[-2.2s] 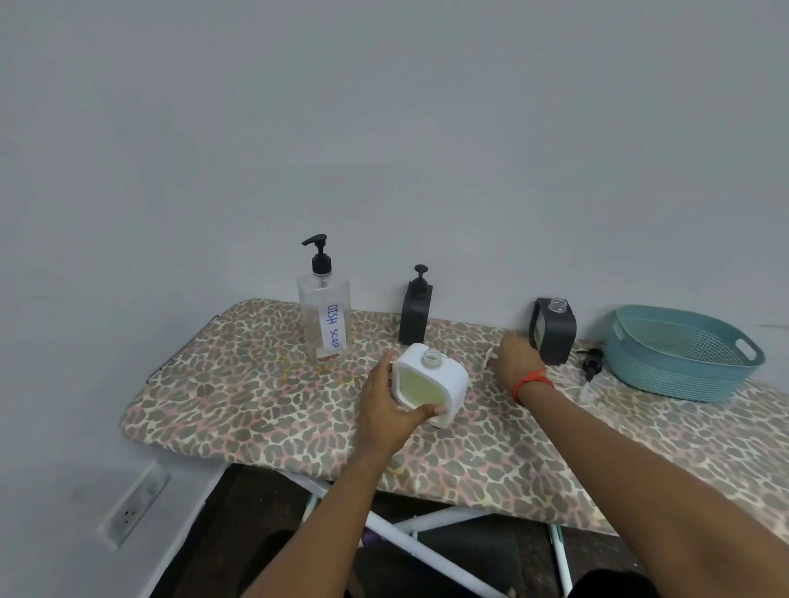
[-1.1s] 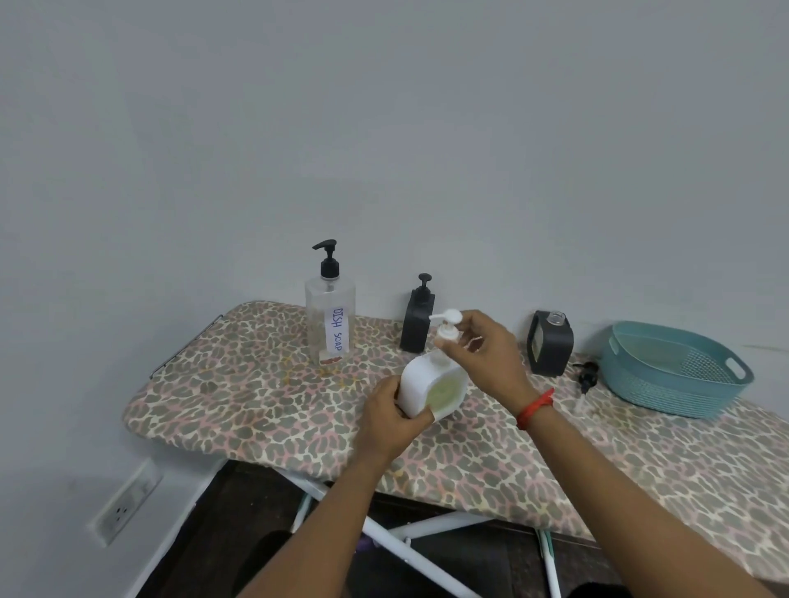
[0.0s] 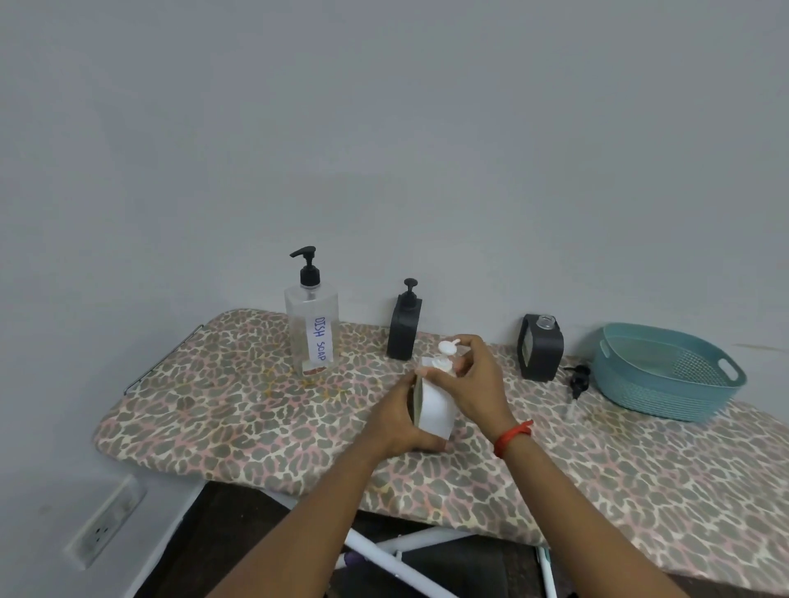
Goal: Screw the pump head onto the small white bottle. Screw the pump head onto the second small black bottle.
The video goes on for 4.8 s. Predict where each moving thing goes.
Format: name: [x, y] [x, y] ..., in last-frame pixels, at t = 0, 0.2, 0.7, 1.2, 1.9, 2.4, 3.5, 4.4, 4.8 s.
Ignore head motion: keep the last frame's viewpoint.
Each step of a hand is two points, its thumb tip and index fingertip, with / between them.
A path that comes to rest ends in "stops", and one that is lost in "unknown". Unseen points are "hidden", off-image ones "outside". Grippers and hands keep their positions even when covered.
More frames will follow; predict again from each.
small white bottle: [434, 401] [433, 399] [430, 400] [430, 401] [437, 399] [454, 404] [470, 329] [458, 338] [458, 338]
white pump head: [446, 353] [441, 350] [435, 353] [439, 352] [444, 350] [452, 356] [472, 298] stops
small black bottle: [540, 346] [540, 346] [540, 346] [540, 346] [540, 346] [540, 346] [540, 346] [537, 343] [503, 379]
left hand: [453, 449]/[428, 377] [458, 444]/[426, 374] [458, 444]/[420, 374] [459, 444]/[419, 374] [463, 445]/[424, 373] [453, 439]/[425, 387] [461, 364]/[447, 335] [435, 412]/[429, 400] [464, 428]/[423, 371]
right hand: [420, 370]/[446, 345] [429, 367]/[441, 340] [415, 371]/[441, 336] [416, 363]/[441, 340] [439, 368]/[453, 349] [504, 414]/[502, 417] [517, 405]/[514, 418] [526, 348]/[547, 348] [506, 393]/[513, 382]

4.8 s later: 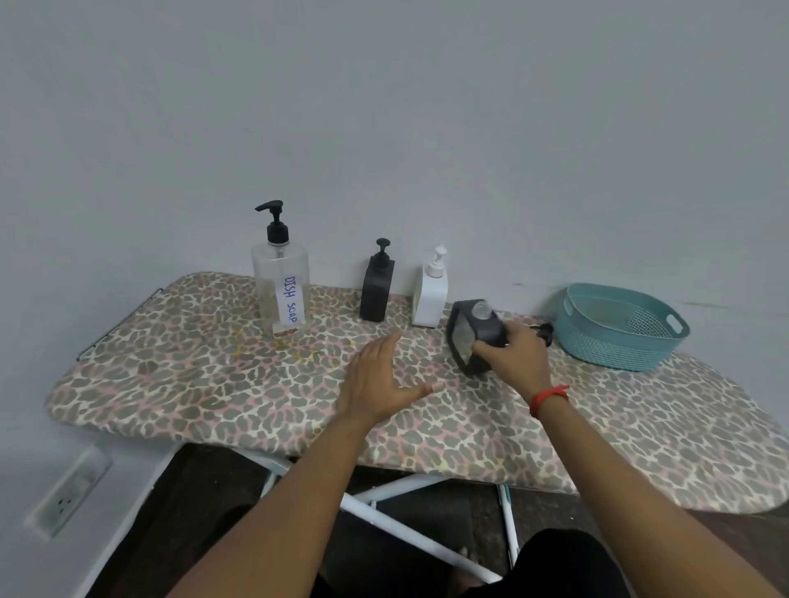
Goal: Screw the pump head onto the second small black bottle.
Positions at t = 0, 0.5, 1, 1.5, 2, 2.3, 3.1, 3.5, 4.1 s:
small black bottle: [473, 335] [411, 354] stops
black pump head: [545, 333] [545, 333] [524, 312] [496, 284] [457, 244] [430, 283] [419, 311] stops
left hand: [436, 382]/[396, 330] [437, 385]/[382, 317] [439, 383]/[391, 322] stops
right hand: [476, 348]/[483, 338] [428, 347]/[436, 336] [529, 325]/[534, 329] [527, 333]/[533, 338] [450, 262]/[465, 227] [423, 303]/[433, 267] [392, 329]/[429, 284] [392, 328]/[425, 294] [400, 333]/[423, 288]

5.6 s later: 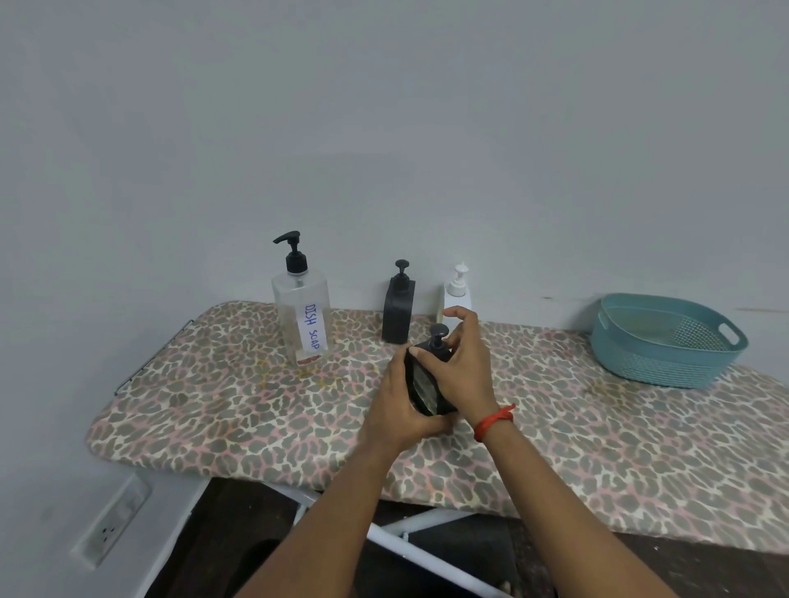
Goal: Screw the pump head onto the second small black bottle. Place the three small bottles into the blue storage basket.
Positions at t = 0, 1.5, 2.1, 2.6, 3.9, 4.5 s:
small white bottle: [455, 303] [455, 303] [455, 303] [455, 303] [455, 303] [453, 320]
small black bottle: [428, 381] [441, 380] [569, 357] [670, 280] [636, 322] [636, 322]
black pump head: [438, 338] [440, 340] [593, 311] [693, 232] [644, 296] [644, 296]
left hand: [457, 419]/[421, 349] [464, 423]/[428, 356] [600, 403]/[543, 329] [558, 402]/[520, 362] [429, 383]/[400, 353] [424, 378]/[398, 350]
right hand: [413, 348]/[443, 312] [505, 389]/[506, 390] [568, 339]/[582, 337] [664, 250]/[693, 257] [462, 298]/[488, 294] [443, 299]/[463, 303]

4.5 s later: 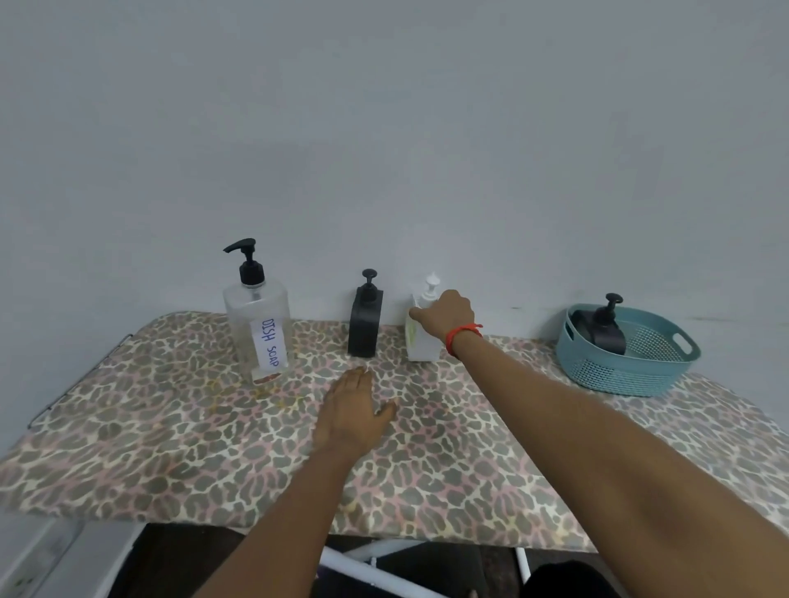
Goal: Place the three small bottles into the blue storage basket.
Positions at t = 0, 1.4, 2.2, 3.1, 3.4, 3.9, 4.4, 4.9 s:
small white bottle: [423, 333] [634, 333] [637, 339] stops
white pump head: [432, 286] [638, 305] stops
small black bottle: [365, 322] [365, 322] [365, 322] [365, 322] [401, 317] [648, 270] [677, 322] [653, 334]
left hand: [393, 395]/[365, 364] [528, 402]/[497, 366] [521, 406]/[495, 370] [359, 394]/[328, 364] [374, 388]/[341, 362] [546, 414]/[518, 378] stops
right hand: [412, 310]/[433, 314] [615, 325]/[633, 339] [656, 304]/[657, 309] [347, 303]/[371, 305] [400, 302]/[413, 300] [650, 252]/[672, 235] [677, 307]/[691, 306] [638, 330]/[654, 336]

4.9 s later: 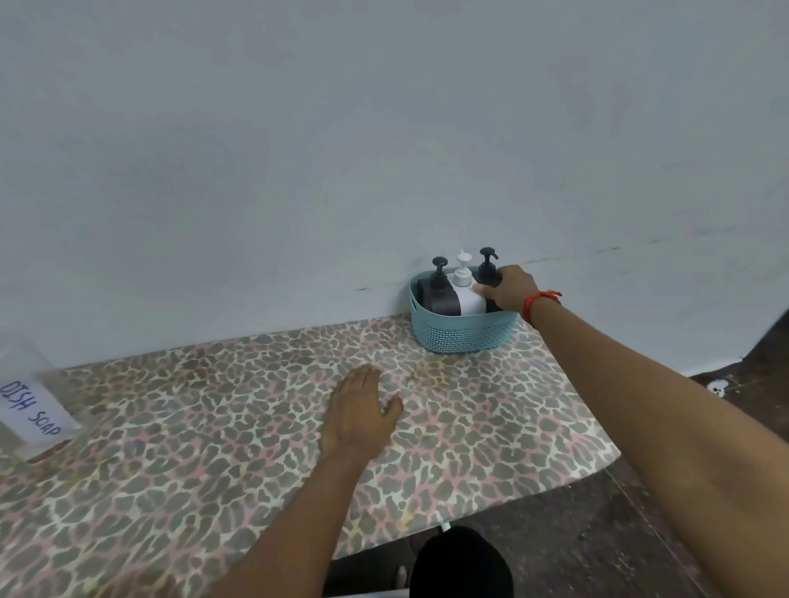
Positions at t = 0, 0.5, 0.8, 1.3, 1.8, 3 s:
clear dish soap bottle: [30, 402] [30, 402] [30, 402] [30, 402] [57, 383] [288, 320]
left hand: [395, 391]/[373, 363] [389, 399]/[372, 368] [247, 429]/[229, 401] [31, 486]/outside [81, 445]/[56, 423] [282, 372]/[279, 353]
right hand: [473, 286]/[491, 288] [486, 322]/[496, 310] [355, 363]/[358, 350] [103, 437]/[98, 381] [121, 422]/[104, 386] [314, 364]/[319, 348]

